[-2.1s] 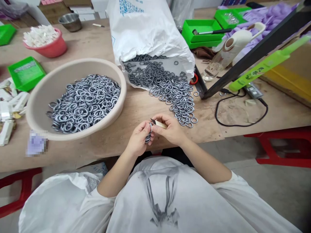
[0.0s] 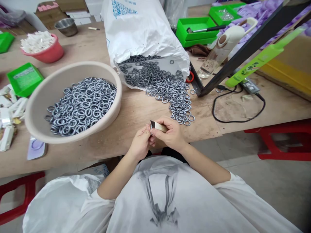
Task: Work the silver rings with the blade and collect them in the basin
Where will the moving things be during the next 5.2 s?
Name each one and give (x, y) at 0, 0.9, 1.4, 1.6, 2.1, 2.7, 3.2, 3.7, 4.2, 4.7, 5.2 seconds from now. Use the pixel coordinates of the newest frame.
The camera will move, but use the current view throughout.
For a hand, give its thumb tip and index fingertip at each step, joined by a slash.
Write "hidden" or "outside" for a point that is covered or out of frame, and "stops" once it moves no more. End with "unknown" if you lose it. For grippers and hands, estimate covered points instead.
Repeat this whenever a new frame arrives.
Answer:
small white-handled blade: (158, 126) (157, 134) (160, 129) (167, 123) (167, 122) (164, 119) (160, 129) (171, 114) (164, 126) (158, 132) (170, 108)
bunch of silver rings: (149, 129) (153, 130) (153, 134) (158, 139) (155, 131) (161, 131) (156, 134) (149, 131) (156, 137) (155, 131) (155, 134)
left hand: (150, 123)/(151, 136) (155, 124)/(151, 135) (155, 127)/(154, 137) (160, 134)/(157, 145) (158, 126)/(158, 127) (164, 127)/(159, 137) (162, 129)/(157, 139) (154, 126)/(155, 125) (162, 126)/(158, 134) (158, 123)/(155, 132) (160, 128)/(161, 126)
right hand: (149, 130)/(153, 128) (153, 137)/(162, 142) (154, 132)/(154, 128) (159, 124)/(162, 129) (161, 123)/(159, 125) (159, 122)/(159, 124) (161, 126)/(166, 134) (169, 115)/(169, 116) (157, 128)/(157, 125) (155, 135)/(162, 137) (170, 110)/(172, 108)

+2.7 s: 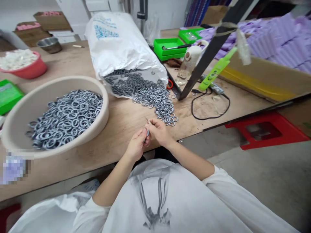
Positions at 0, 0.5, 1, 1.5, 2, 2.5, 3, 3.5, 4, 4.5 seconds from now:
small white-handled blade: (149, 122) (146, 132) (157, 118) (149, 128) (145, 134) (156, 113) (153, 118) (147, 125) (142, 132) (154, 117)
bunch of silver rings: (147, 133) (142, 136) (137, 135) (143, 139) (141, 134) (143, 137) (138, 136) (140, 136) (137, 131) (137, 135)
silver ring: hidden hidden hidden hidden hidden hidden (150, 123) (142, 133) hidden hidden
left hand: (148, 129)/(146, 139) (146, 131)/(144, 141) (141, 130)/(142, 129) (146, 128)/(145, 137) (143, 126)/(142, 135) (146, 131)/(147, 129) (142, 123)/(142, 128) (141, 125)/(142, 135) (137, 122)/(138, 132) (138, 125)/(139, 135)
right hand: (144, 125)/(145, 128) (146, 129)/(153, 135) (155, 119)/(155, 120) (142, 131)/(143, 129) (142, 137)/(149, 139) (156, 115)/(157, 113) (148, 119)/(148, 124) (139, 125)/(140, 130) (139, 135)/(143, 136) (148, 118)/(153, 119)

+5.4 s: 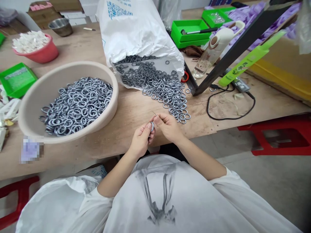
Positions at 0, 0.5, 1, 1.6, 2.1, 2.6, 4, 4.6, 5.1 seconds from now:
small white-handled blade: (157, 116) (154, 129) (163, 106) (154, 126) (160, 106) (154, 115) (162, 107) (153, 129) (162, 107)
bunch of silver rings: (151, 128) (148, 129) (146, 132) (146, 132) (147, 138) (144, 130) (143, 133) (145, 135) (143, 139)
left hand: (153, 123)/(152, 133) (151, 120)/(149, 130) (149, 125)/(151, 124) (147, 121)/(147, 131) (151, 129)/(150, 141) (143, 119)/(145, 124) (147, 124)/(148, 122) (148, 123)/(147, 130) (144, 128)/(144, 136)
right hand: (154, 118)/(151, 125) (149, 132)/(156, 134) (165, 108)/(166, 108) (152, 127)/(155, 131) (156, 107)/(160, 111) (148, 117)/(149, 123) (162, 109)/(162, 109) (150, 130)/(154, 132) (159, 109)/(162, 112)

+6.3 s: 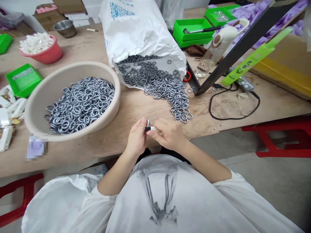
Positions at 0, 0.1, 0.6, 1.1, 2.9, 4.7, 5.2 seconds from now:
small white-handled blade: (151, 129) (151, 129) (172, 108) (161, 119) (164, 101) (150, 119) (148, 127)
bunch of silver rings: (147, 124) (147, 124) (149, 128) (153, 127) (136, 130) (144, 124) (143, 126)
left hand: (146, 115)/(147, 128) (146, 115)/(146, 128) (150, 121)/(152, 125) (153, 120)/(154, 126) (141, 123)/(140, 122) (145, 120)/(145, 124) (143, 122)/(141, 131)
right hand: (147, 132)/(153, 132) (146, 133)/(153, 132) (169, 111)/(173, 109) (152, 122)/(155, 126) (160, 105)/(160, 110) (144, 121)/(142, 121) (146, 129)/(152, 132)

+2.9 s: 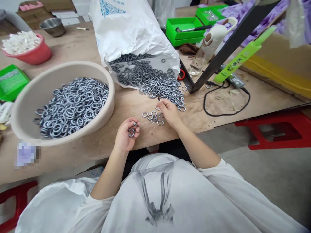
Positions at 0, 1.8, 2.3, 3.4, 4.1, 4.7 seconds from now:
small white-handled blade: (159, 100) (146, 118) (143, 127) (147, 118) (153, 107) (150, 112)
bunch of silver rings: (132, 130) (140, 123) (138, 126) (140, 128) (140, 135) (139, 131)
left hand: (136, 123)/(136, 122) (140, 120)/(141, 124) (139, 122)/(137, 131) (138, 119)/(142, 127) (141, 123)/(140, 137) (140, 118)/(144, 122)
right hand: (155, 104)/(155, 109) (140, 121)/(137, 120) (142, 129)/(148, 132) (140, 116)/(142, 123) (151, 110)/(155, 116) (144, 113)/(146, 120)

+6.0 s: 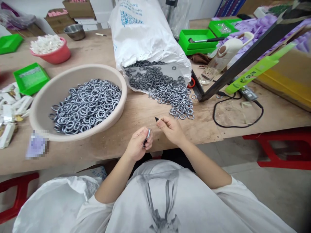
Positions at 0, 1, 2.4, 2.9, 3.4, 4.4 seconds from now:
small white-handled blade: (158, 120) (168, 121) (166, 120) (168, 121) (165, 122) (169, 127)
bunch of silver rings: (146, 137) (151, 137) (133, 131) hidden hidden hidden
silver ring: hidden hidden hidden (166, 129) (156, 130) (153, 135)
left hand: (151, 129)/(149, 139) (155, 126)/(158, 131) (131, 118)/(131, 130) (131, 117)/(135, 114) (157, 125)/(156, 135) (156, 132)/(156, 140)
right hand: (154, 123)/(156, 128) (161, 123)/(160, 127) (161, 123)/(164, 124) (160, 122)/(161, 126) (160, 128)/(157, 125) (165, 128)/(167, 126)

